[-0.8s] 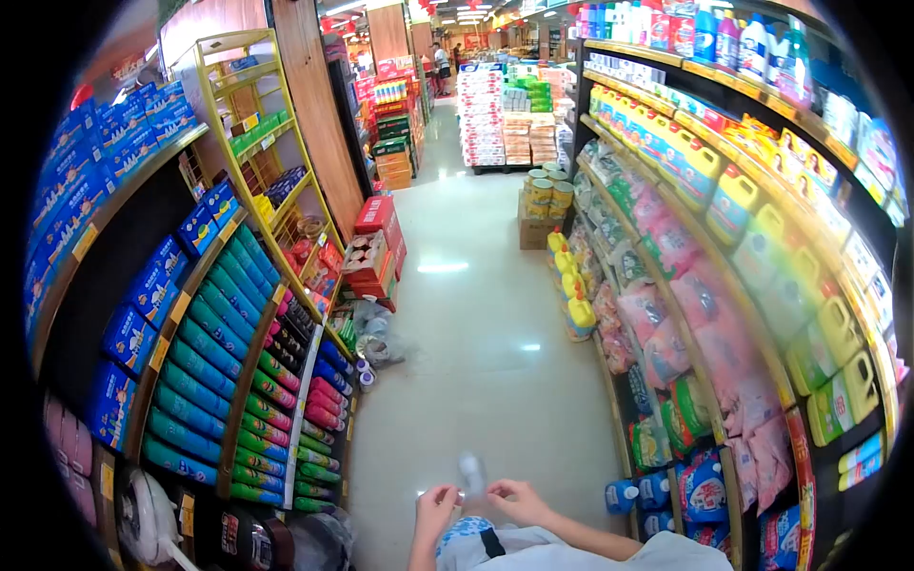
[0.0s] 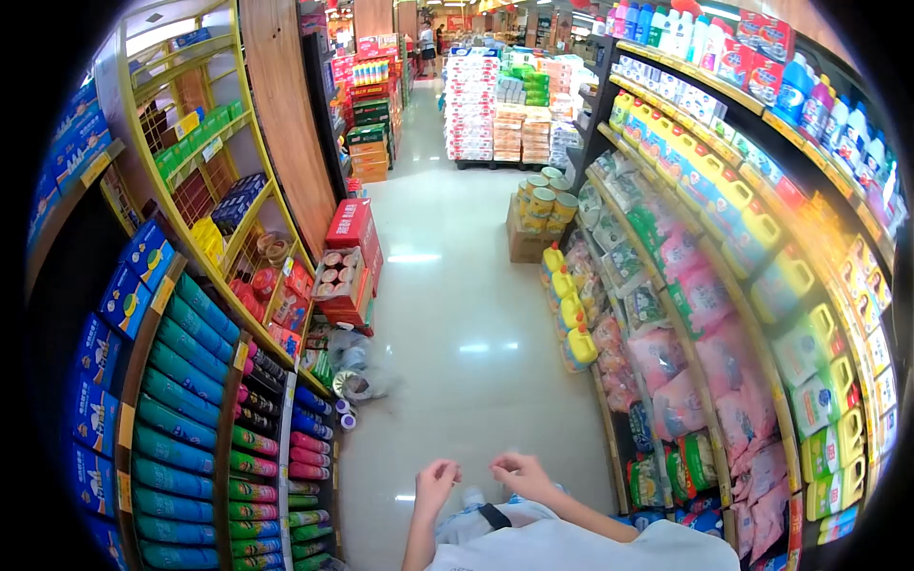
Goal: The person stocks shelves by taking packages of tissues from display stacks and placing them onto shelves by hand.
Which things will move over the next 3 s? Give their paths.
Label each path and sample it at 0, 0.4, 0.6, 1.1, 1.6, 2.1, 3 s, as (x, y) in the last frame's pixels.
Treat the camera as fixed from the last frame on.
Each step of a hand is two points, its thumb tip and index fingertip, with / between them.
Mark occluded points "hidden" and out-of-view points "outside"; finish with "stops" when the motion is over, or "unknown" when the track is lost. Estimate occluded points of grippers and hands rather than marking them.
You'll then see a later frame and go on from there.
left hand: (451, 464)/(457, 467) (445, 402)/(450, 407) (452, 343)/(456, 348) (490, 297)/(493, 303) (463, 236)/(466, 241) (439, 206)/(443, 211) (465, 151)/(466, 155)
right hand: (494, 469)/(491, 465) (479, 396)/(476, 396) (486, 318)/(483, 318) (514, 293)/(511, 293) (490, 230)/(489, 233) (462, 196)/(460, 200) (474, 145)/(472, 146)

